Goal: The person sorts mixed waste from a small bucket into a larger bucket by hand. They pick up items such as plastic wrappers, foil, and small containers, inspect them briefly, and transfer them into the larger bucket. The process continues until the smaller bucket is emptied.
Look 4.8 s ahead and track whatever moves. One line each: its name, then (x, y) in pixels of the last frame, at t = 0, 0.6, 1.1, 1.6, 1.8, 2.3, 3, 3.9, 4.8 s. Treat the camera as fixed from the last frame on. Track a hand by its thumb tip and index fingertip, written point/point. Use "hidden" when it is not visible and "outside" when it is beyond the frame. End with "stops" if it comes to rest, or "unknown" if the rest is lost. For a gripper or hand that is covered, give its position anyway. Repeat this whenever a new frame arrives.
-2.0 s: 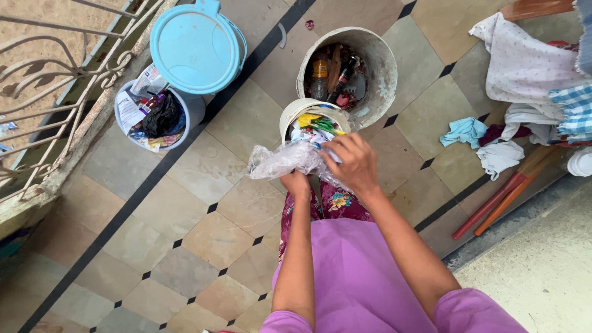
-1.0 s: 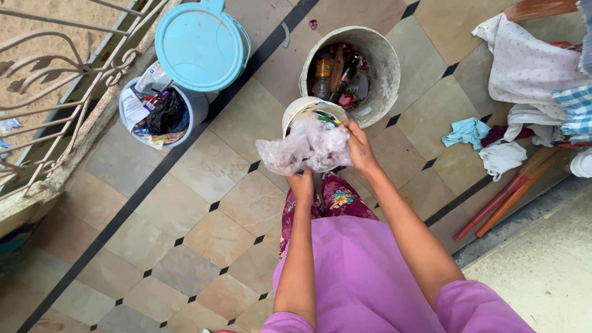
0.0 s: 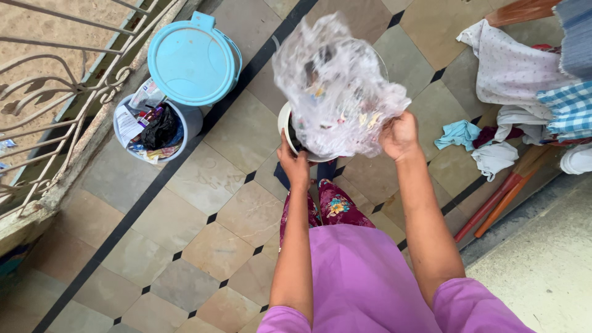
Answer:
small white bucket: (301, 134) (302, 139) (288, 147) (271, 157) (268, 174) (266, 187) (272, 183) (285, 190) (283, 192)
clear crumpled plastic bag: (338, 91) (386, 76) (321, 121) stops
red onion peel scraps: hidden hidden hidden (315, 183) (315, 183) (315, 183) hidden (322, 207) (344, 169)
left hand: (303, 154)/(283, 128) (289, 170)/(268, 146) (278, 178)/(257, 160) (270, 191)/(249, 176) (269, 208)/(247, 195) (266, 219)/(253, 212) (266, 220)/(259, 217) (278, 225)/(271, 221) (277, 219)/(270, 216)
right hand: (391, 103)/(375, 96) (424, 98)/(411, 90) (382, 90)/(381, 81) (379, 129)/(378, 121) (365, 147)/(364, 140) (322, 192)/(320, 187) (308, 199)/(305, 193) (328, 212)/(325, 207) (342, 173)/(352, 165)

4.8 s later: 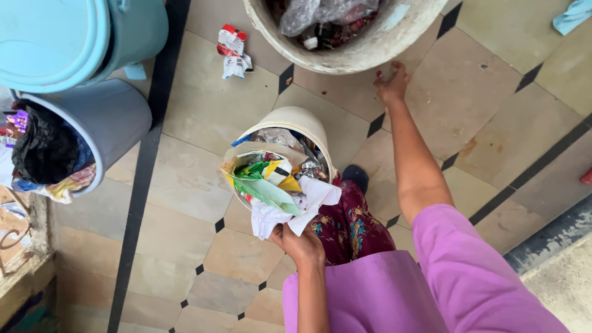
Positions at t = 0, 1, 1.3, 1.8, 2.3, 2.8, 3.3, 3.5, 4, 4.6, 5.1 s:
small white bucket: (282, 162) (244, 175) (251, 174) (274, 166) (240, 179) (259, 171) (261, 168) (263, 166) (273, 165) (261, 169) (251, 172)
blue and white wrapper: (236, 65) (236, 65) (236, 65) (236, 65) (236, 65) (236, 65) (250, 87) (302, 55) outside stops
small red and white wrapper: (231, 41) (231, 41) (231, 41) (231, 41) (231, 41) (231, 41) (210, 102) (196, 116) (196, 116) (220, 77) (201, 75)
red onion peel scraps: (380, 78) (289, 83) (296, 90) (323, 67) (322, 27) outside outside stops
left hand: (285, 214)/(273, 210) (258, 222)/(248, 217) (269, 218)/(260, 216) (294, 210)/(275, 205) (273, 223)/(259, 218) (287, 213)/(270, 206) (285, 208)/(269, 200) (290, 206)/(273, 197) (296, 206)/(283, 196) (291, 206)/(278, 198) (275, 204)/(261, 198)
right hand: (377, 83)/(393, 64) (304, 92)/(287, 68) (302, 98)/(297, 96) (331, 63)/(321, 65) (306, 125)/(298, 122) (254, 78)/(250, 60) (252, 83)/(251, 78) (305, 68)/(305, 58) (245, 58)/(236, 52) (240, 74)/(235, 69) (221, 80)/(211, 71)

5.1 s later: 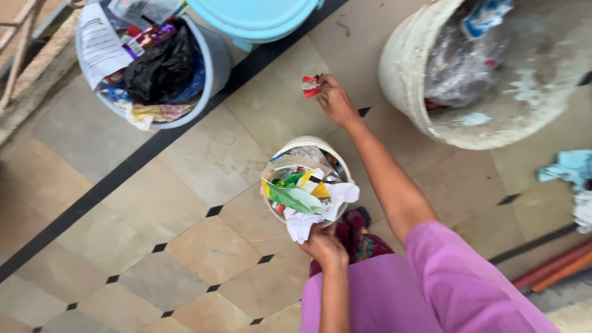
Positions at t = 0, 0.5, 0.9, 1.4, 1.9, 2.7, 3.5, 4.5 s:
small white bucket: (307, 181) (333, 188) (391, 253) outside outside (547, 86) (464, 59) (351, 116)
small red and white wrapper: (312, 87) (447, 80) hidden hidden hidden hidden hidden hidden
green and yellow snack bag: (296, 192) (296, 192) (296, 192) outside outside outside outside (500, 20)
left hand: (318, 218)/(300, 208) (317, 234)/(292, 215) (355, 306)/(314, 259) outside outside/(530, 319) (484, 126)/(460, 65) (417, 105)/(390, 56) (323, 166)/(313, 155)
right hand: (317, 98)/(314, 88) (518, 102)/(521, 86) outside unknown

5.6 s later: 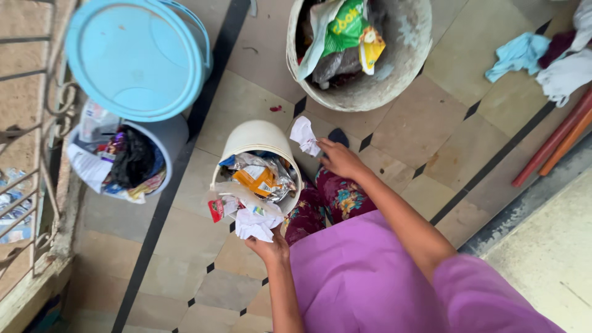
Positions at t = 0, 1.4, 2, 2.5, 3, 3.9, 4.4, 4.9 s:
small white bucket: (257, 171) (365, 246) (351, 215) (328, 186) (323, 169) (340, 148) (307, 146) (333, 131)
crumpled white paper: (304, 135) (408, 57) stops
white and green printed sachet: hidden hidden (430, 278) (483, 63) (404, 21) stops
red and clear wrapper: (220, 208) (220, 208) (220, 208) (220, 208) (220, 208) (400, 196) hidden hidden
translucent plastic pouch: (242, 196) (242, 196) (242, 196) (242, 196) (242, 196) (242, 196) (242, 196) (356, 143)
left hand: (258, 216)/(250, 210) (340, 275)/(304, 252) (320, 253)/(287, 229) (299, 228)/(271, 205) (300, 212)/(266, 186) (316, 186)/(287, 158) (286, 182)/(253, 161) (308, 166)/(276, 141)
right hand: (320, 160)/(317, 142) (453, 331)/outside (469, 256)/(483, 242) (566, 64)/(548, 60) (540, 99)/(524, 87) (469, 180)/(476, 169) (467, 35)/(474, 17) (401, 155)/(410, 130)

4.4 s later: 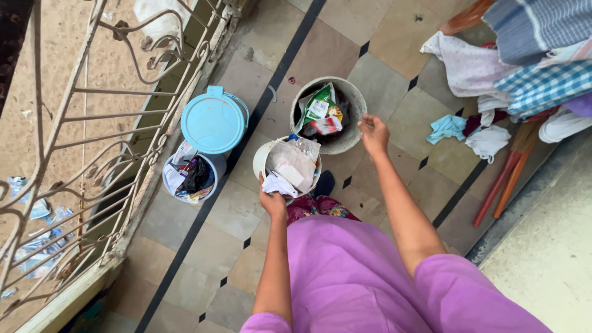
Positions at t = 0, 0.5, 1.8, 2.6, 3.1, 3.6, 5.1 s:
small white bucket: (288, 167) (298, 157) (301, 161) (299, 168) (289, 168) (297, 163) (270, 147)
crumpled white paper: (278, 185) (278, 185) (278, 185) (329, 145) (338, 124) stops
translucent plastic pouch: (292, 166) (305, 158) (318, 113) stops
orange snack packet: hidden hidden (302, 149) (302, 149) (302, 149) (302, 149) (264, 136)
left hand: (275, 185)/(260, 172) (286, 173)/(272, 158) (296, 188)/(277, 167) (290, 193)/(273, 173) (283, 194)/(263, 176) (292, 188)/(275, 167) (258, 158)/(250, 145)
right hand: (359, 124)/(362, 117) (320, 160)/(325, 151) (320, 158)/(321, 152) (336, 151)/(338, 143) (352, 134)/(358, 131) (313, 166)/(322, 163) (292, 136)/(295, 136)

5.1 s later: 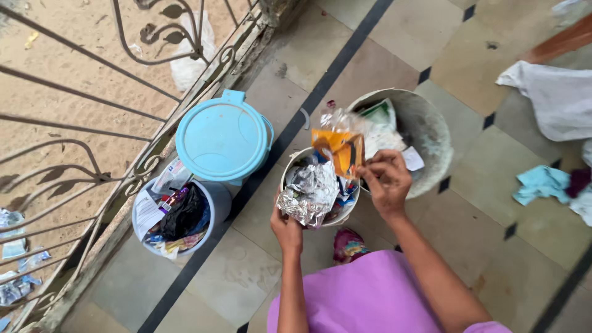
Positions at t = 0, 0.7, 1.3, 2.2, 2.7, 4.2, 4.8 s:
small white bucket: (319, 188) (297, 178) (295, 176) (297, 189) stops
orange snack packet: (339, 150) (314, 142) (312, 144) (385, 130) (408, 150) stops
large crumpled foil sheet: (308, 192) (308, 192) (308, 192) (296, 185) (294, 185) (279, 192) (298, 181)
small foil strip: hidden hidden hidden (315, 141) (315, 141) (308, 115) (283, 104)
left hand: (294, 206)/(282, 186) (270, 167)/(269, 152) (275, 172)/(275, 161) (317, 174)/(307, 153) (317, 170)/(304, 148) (270, 192)/(264, 172) (294, 177)/(278, 160)
right hand: (360, 170)/(364, 170) (346, 136)/(344, 130) (336, 143)/(331, 141) (423, 133)/(419, 129) (369, 165)/(366, 145) (300, 134)/(308, 121) (286, 114)/(289, 96)

